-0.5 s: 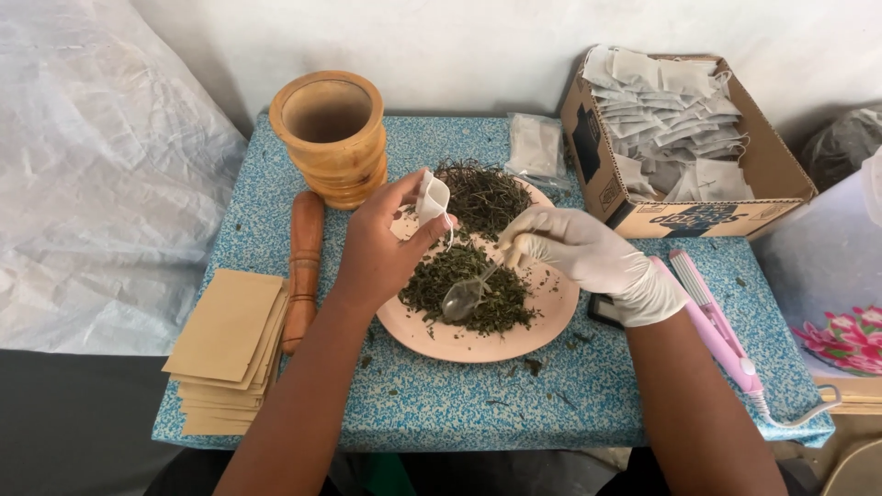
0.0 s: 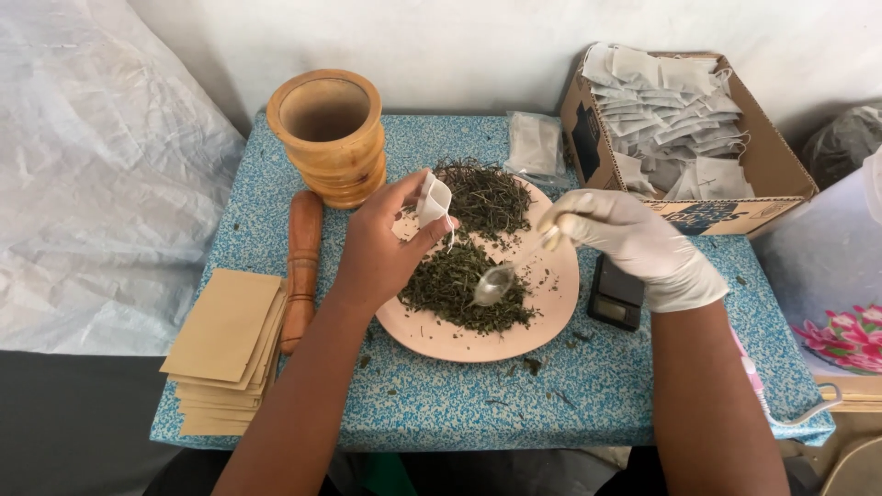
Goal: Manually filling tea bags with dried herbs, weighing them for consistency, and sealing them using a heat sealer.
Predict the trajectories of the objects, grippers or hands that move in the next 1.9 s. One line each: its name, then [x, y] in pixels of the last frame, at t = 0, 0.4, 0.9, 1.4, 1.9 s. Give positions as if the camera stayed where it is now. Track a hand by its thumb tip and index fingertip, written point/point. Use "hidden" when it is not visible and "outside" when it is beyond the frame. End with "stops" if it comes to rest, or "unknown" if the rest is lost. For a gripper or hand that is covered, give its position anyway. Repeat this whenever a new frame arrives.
small metal spoon: [517, 263] [526, 269] [507, 221] [530, 213] [549, 225]
right hand: [556, 220]/[536, 230] [557, 227]/[540, 236] [537, 203]/[526, 201] [559, 183]/[550, 185] [567, 182]/[557, 198]

